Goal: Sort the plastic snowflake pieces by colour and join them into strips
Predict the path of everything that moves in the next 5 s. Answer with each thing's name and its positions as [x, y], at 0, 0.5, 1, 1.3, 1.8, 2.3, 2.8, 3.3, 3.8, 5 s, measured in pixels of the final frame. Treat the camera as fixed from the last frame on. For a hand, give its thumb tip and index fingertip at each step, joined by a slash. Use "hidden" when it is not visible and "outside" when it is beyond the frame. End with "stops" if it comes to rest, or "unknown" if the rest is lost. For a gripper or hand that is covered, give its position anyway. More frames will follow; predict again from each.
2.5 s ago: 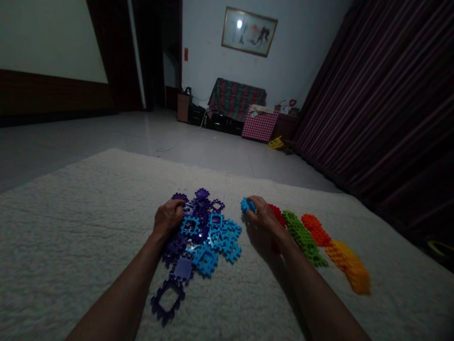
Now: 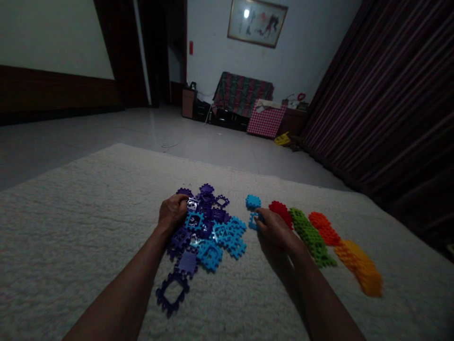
light blue snowflake frame piece: [194, 221] [194, 221] [194, 221] [194, 221] [194, 221] [194, 221] [194, 221] [195, 222] [244, 214] [252, 204]

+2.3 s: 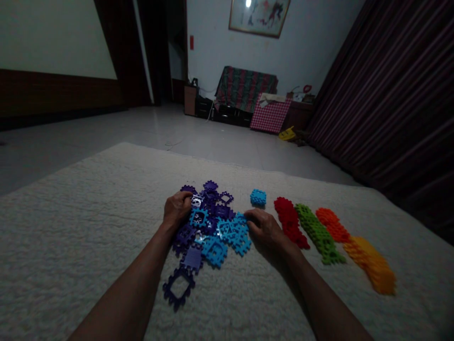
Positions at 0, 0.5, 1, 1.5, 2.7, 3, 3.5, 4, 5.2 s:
light blue snowflake frame piece: [199, 217] [199, 217] [199, 219] [249, 210] [256, 200] [257, 203] [257, 203] hidden hidden
light blue snowflake piece: hidden hidden hidden hidden [238, 224] [239, 228] [235, 223] [258, 202] [258, 202]
right hand: [251, 222]/[243, 219] [240, 216]/[235, 212] [203, 214]/[203, 212] [251, 208]/[249, 209] [251, 206]/[247, 205] [235, 232]/[230, 231] [233, 237]/[229, 240] [258, 212]/[256, 210] [244, 220]/[240, 216]

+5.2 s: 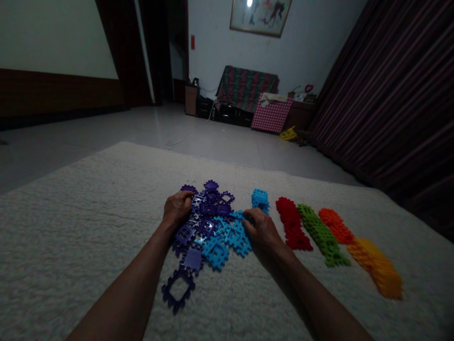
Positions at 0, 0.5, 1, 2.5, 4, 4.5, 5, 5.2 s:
light blue snowflake piece: [240, 221] [242, 224] [243, 225] [255, 217] [259, 209] stops
right hand: [246, 220]/[242, 216] [247, 222]/[244, 217] [245, 223]/[241, 213] [251, 218]/[254, 213] [226, 233]/[226, 233] [221, 236]/[220, 222] [220, 238]/[220, 228] [217, 243]/[218, 225]

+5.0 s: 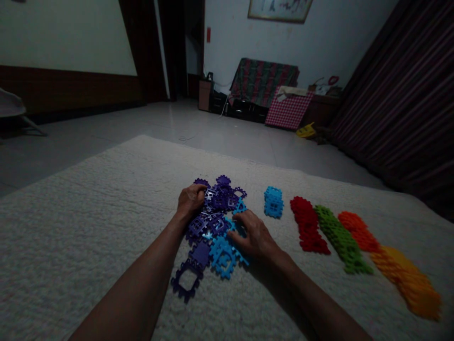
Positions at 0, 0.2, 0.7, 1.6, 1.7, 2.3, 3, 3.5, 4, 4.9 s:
light blue snowflake piece: [237, 226] [237, 227] [235, 224] [269, 211] [273, 210] stops
light blue snowflake piece: [253, 243] [253, 243] [253, 243] [253, 243] [253, 243] [253, 243] [249, 245] [250, 246] [251, 245] [265, 233]

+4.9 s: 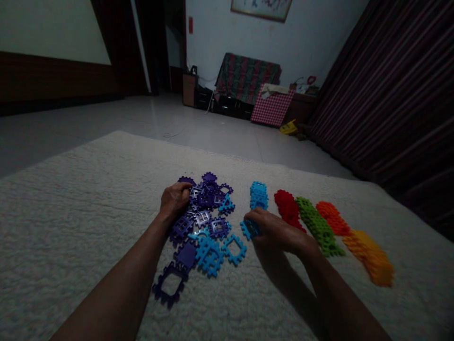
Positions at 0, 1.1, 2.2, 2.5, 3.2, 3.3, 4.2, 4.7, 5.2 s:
light blue snowflake piece: [250, 227] [258, 210] [258, 210] [258, 210] hidden hidden hidden hidden hidden
light blue snowflake frame piece: hidden hidden [228, 229] [228, 230] [234, 227] [234, 228] [260, 211] [259, 214] [260, 215]
right hand: [260, 237]/[246, 225] [261, 219]/[258, 204] [228, 234]/[230, 229] [228, 231]/[230, 230] [248, 223]/[241, 222] [247, 226]/[239, 222] [270, 225]/[264, 212] [270, 226]/[260, 211] [257, 230]/[252, 222]

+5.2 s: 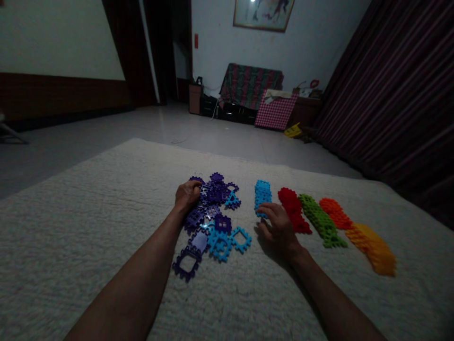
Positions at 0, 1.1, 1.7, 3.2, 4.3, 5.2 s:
light blue snowflake frame piece: [241, 240] [263, 213] [263, 213] [261, 215] hidden hidden
light blue snowflake piece: [221, 246] [221, 246] [221, 246] [225, 248] [263, 216] [262, 218]
right hand: [262, 221]/[256, 214] [266, 221]/[263, 203] [264, 222]/[258, 206] [224, 256]/[219, 240] [264, 222]/[263, 206] [227, 248]/[220, 230]

